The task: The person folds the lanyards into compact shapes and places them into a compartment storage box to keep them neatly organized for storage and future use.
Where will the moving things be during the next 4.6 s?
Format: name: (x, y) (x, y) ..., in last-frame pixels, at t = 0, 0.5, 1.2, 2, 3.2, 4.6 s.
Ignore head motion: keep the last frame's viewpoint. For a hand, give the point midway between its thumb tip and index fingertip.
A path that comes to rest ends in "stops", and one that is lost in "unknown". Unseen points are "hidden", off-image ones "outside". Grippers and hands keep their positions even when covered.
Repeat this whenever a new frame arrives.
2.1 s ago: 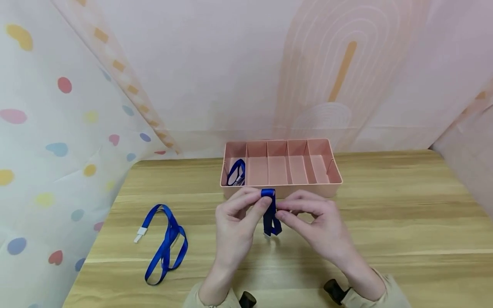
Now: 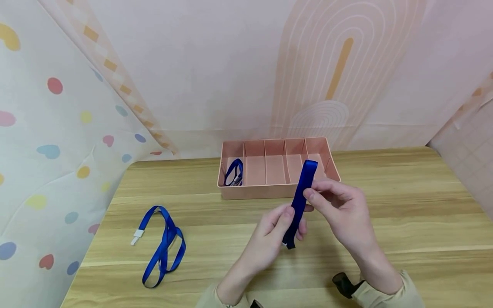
blue lanyard with white clip: (300, 202) (302, 197) (302, 197) (300, 195) (304, 206) (289, 208)
left hand: (291, 211) (294, 211) (293, 209) (289, 206) (291, 217) (276, 210)
right hand: (293, 192) (295, 189) (299, 176) (296, 185) (302, 182) (290, 187)

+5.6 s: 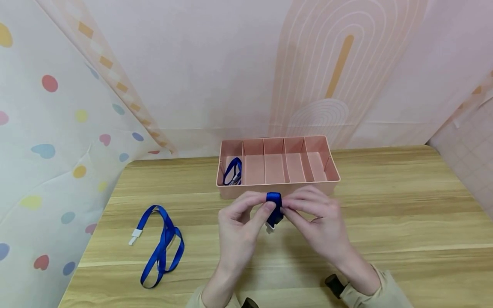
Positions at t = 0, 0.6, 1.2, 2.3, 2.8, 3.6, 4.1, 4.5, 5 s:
blue lanyard with white clip: (275, 209) (271, 212) (274, 213) (289, 203) (283, 199) (281, 197) (282, 197) (288, 201) (295, 204)
left hand: (262, 200) (259, 198) (262, 199) (276, 201) (272, 200) (270, 194) (271, 194) (276, 198) (285, 207)
right hand: (269, 206) (264, 213) (262, 215) (279, 198) (278, 194) (277, 194) (275, 196) (280, 192) (285, 195)

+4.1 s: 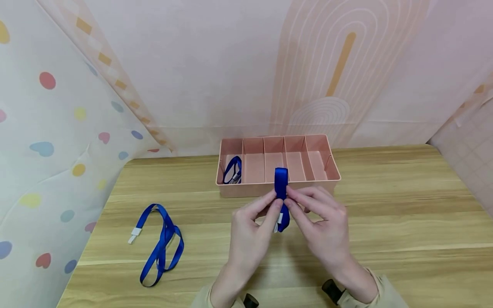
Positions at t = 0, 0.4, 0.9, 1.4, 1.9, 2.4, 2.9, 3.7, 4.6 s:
blue lanyard with white clip: (281, 197) (287, 201) (294, 204) (294, 205) (291, 202) (294, 207) (290, 209) (287, 208) (279, 198)
left hand: (270, 194) (275, 198) (284, 207) (283, 207) (278, 205) (281, 206) (276, 205) (273, 201) (265, 193)

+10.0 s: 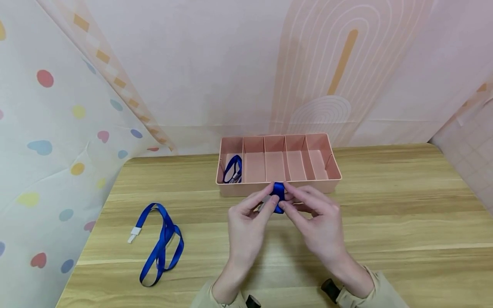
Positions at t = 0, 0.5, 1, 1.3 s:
blue lanyard with white clip: (279, 195) (275, 197) (269, 194) hidden
right hand: (271, 194) (268, 195) (292, 177) unknown

